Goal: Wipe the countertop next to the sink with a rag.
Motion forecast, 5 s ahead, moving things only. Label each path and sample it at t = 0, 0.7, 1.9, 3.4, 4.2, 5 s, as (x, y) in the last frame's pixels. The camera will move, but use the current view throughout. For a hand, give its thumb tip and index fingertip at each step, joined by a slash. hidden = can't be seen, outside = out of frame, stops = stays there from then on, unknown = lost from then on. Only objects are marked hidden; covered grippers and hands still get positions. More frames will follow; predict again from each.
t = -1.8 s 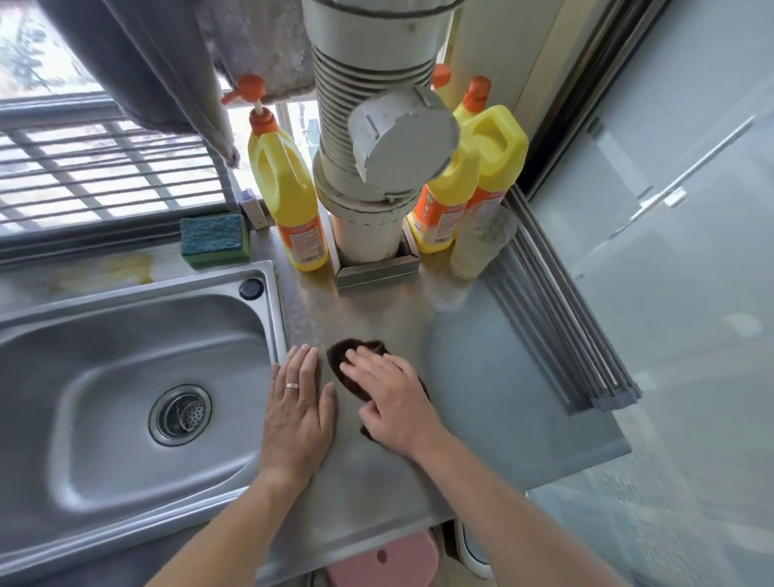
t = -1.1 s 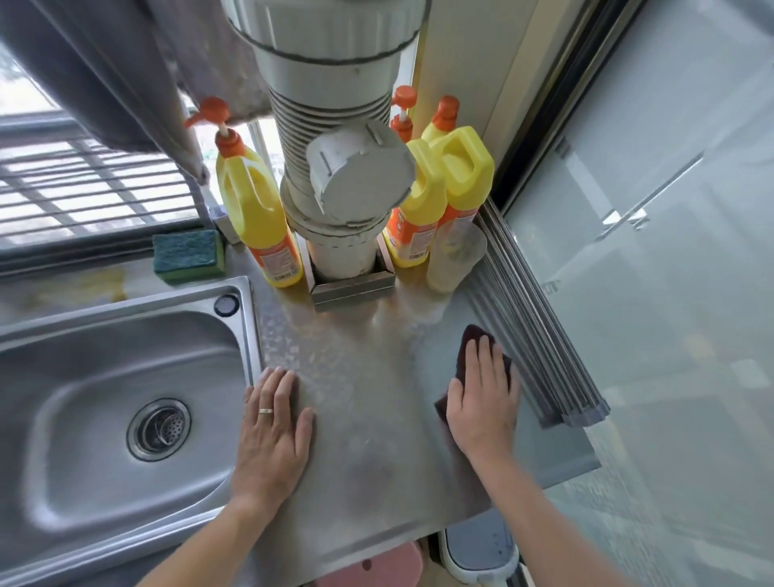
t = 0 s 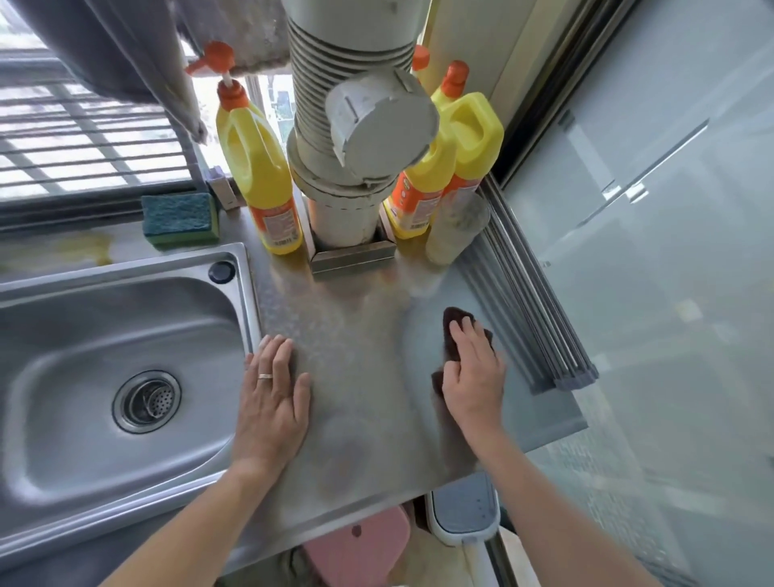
dark brown rag: (460, 346) (478, 358) (467, 362) (375, 274) (333, 329) (260, 428)
left hand: (301, 374)/(292, 347) (301, 375)/(291, 347) (328, 410)/(316, 370) (304, 393)/(306, 353) (252, 409)/(258, 387) outside
right hand: (456, 362)/(453, 327) (486, 375)/(481, 339) (454, 371)/(460, 332) (375, 282)/(395, 250) (324, 363)/(315, 325) (252, 412)/(239, 432)

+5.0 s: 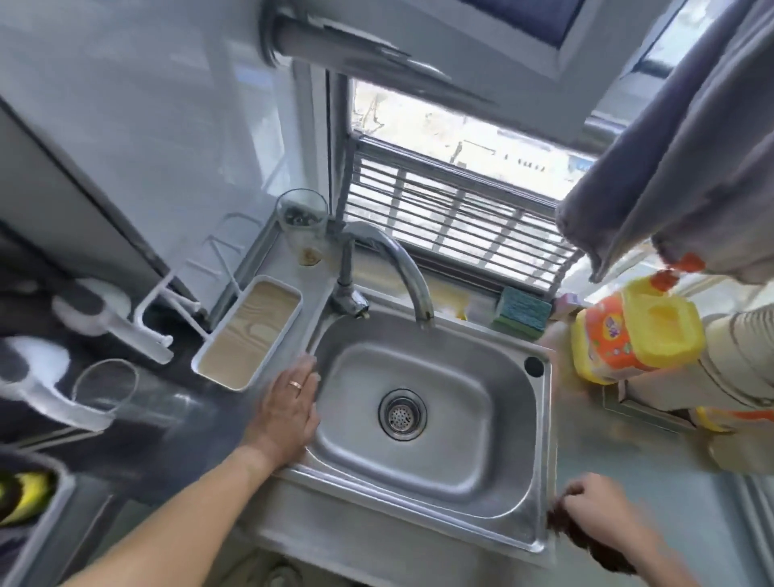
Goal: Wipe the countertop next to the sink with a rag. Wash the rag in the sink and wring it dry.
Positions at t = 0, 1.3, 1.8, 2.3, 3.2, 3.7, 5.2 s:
dark brown rag: (587, 536) (445, 294) (369, 284) (494, 509) (415, 377) (410, 377) (406, 387)
left hand: (311, 411)/(311, 386) (311, 414)/(321, 381) (309, 407)/(318, 364) (284, 459)/(293, 416) (368, 302)/(379, 320) (363, 320)/(382, 323) (400, 356)/(421, 380)
right hand: (576, 515)/(562, 525) (448, 310)/(444, 287) (363, 294)/(361, 280) (497, 516)/(487, 497) (426, 353)/(411, 354) (421, 349)/(406, 350) (413, 355)/(427, 348)

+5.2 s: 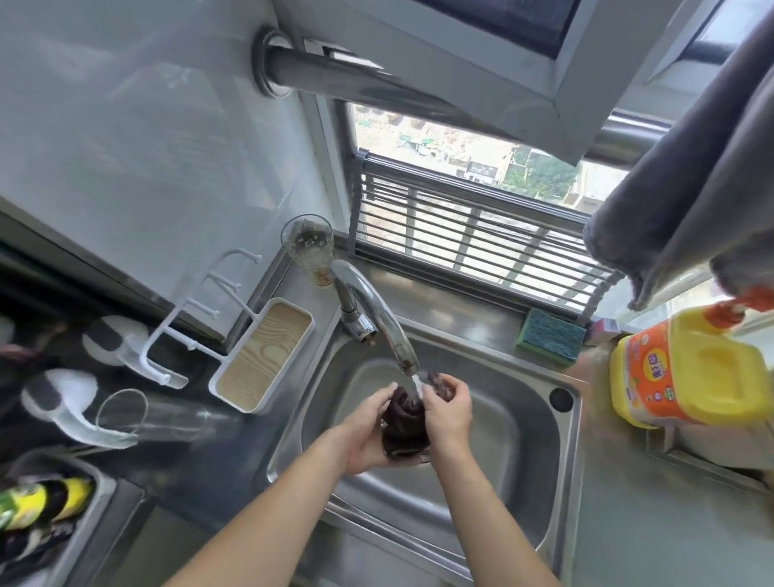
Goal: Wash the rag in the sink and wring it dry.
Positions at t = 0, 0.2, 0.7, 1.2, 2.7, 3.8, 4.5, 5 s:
dark brown rag: (408, 420) (410, 411) (411, 401) (428, 383) (412, 417) (422, 428) (400, 441) (414, 413)
left hand: (401, 388)/(425, 413) (407, 389)/(419, 402) (381, 382)/(398, 398) (365, 395)/(378, 388) (408, 404)/(419, 408) (412, 406)/(420, 420) (407, 390)/(416, 408) (397, 383)/(396, 394)
right hand: (418, 386)/(434, 378) (420, 386)/(435, 378) (439, 386)/(448, 382) (449, 376)/(446, 384) (430, 376)/(434, 378) (437, 373)/(431, 394) (415, 382)/(403, 405) (425, 399)/(427, 403)

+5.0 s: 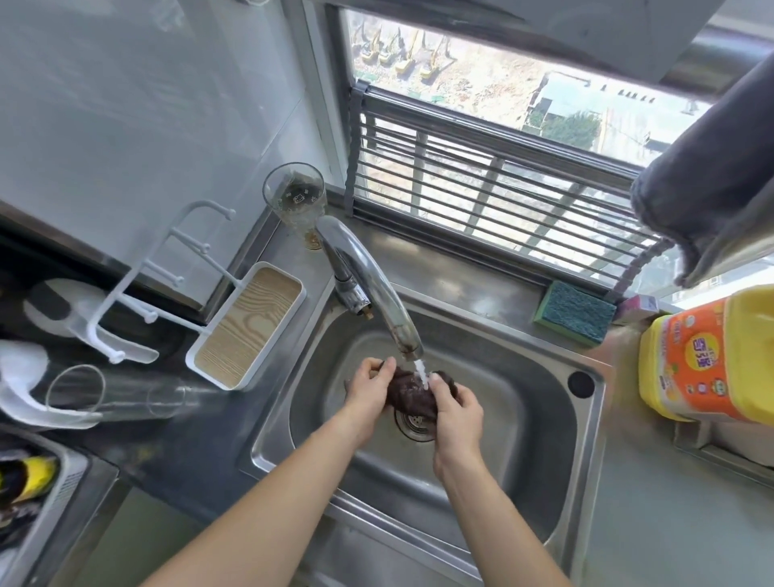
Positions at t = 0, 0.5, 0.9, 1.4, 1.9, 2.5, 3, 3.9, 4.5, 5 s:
dark brown rag: (415, 395) (421, 402) (430, 401) (416, 408) (391, 411) (412, 397) (414, 409) (414, 414) (404, 426) (417, 429)
left hand: (397, 361)/(395, 372) (413, 366)/(431, 382) (423, 382)/(426, 386) (424, 367)/(425, 391) (403, 369)/(411, 390) (390, 378)/(410, 384) (419, 369)/(427, 398) (390, 405)/(394, 383) (411, 368)/(420, 386) (412, 385)/(430, 401)
right hand: (428, 380)/(430, 384) (449, 358)/(433, 379) (451, 373)/(453, 380) (436, 363)/(421, 383) (409, 376)/(395, 391) (430, 391)/(420, 375) (430, 357)/(423, 385) (412, 378)/(419, 392) (409, 380)/(411, 397) (444, 364)/(420, 389)

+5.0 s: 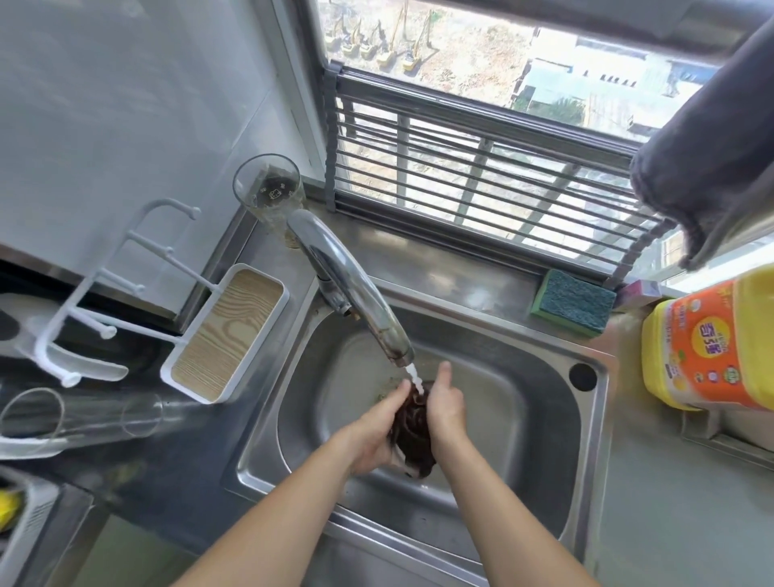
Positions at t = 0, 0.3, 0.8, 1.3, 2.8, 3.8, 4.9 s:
dark brown rag: (414, 432) (412, 399) (411, 415) (412, 399) (396, 422) (415, 410) (421, 410)
left hand: (406, 387)/(426, 403) (384, 391)/(389, 381) (422, 373)/(424, 393) (409, 376)/(427, 389) (386, 357)/(410, 383) (410, 373)/(428, 393) (424, 388)/(430, 403)
right hand: (440, 363)/(415, 389) (441, 374)/(456, 376) (443, 368)/(424, 381) (399, 373)/(409, 374) (400, 397)/(410, 404) (433, 366)/(437, 388) (439, 348)/(446, 366)

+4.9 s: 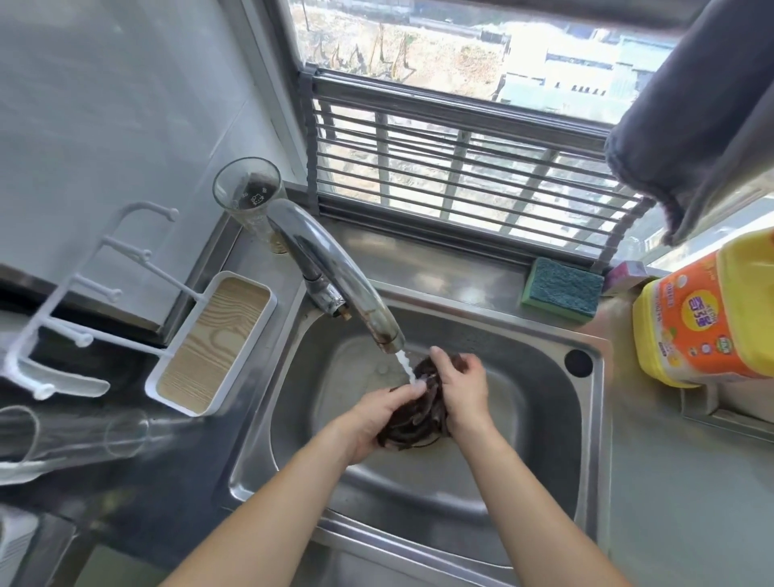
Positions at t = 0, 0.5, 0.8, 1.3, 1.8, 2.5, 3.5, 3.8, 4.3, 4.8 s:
dark brown rag: (418, 409) (407, 431) (391, 444) (411, 415) (397, 401) (414, 412) (409, 415) (393, 415) (408, 391) (398, 419)
left hand: (419, 385)/(427, 401) (419, 388)/(422, 403) (394, 375)/(401, 390) (415, 386)/(421, 391) (379, 354)/(403, 376) (408, 371)/(422, 385) (413, 371)/(423, 389) (394, 358)/(409, 377) (395, 375)/(396, 382) (409, 364)/(414, 379)
right hand: (432, 345)/(441, 363) (431, 357)/(424, 384) (402, 379)/(396, 398) (426, 363)/(418, 385) (398, 382)/(407, 403) (437, 354)/(424, 375) (427, 362)/(422, 376) (404, 365)/(403, 381) (444, 352)/(443, 374) (412, 373)/(402, 395)

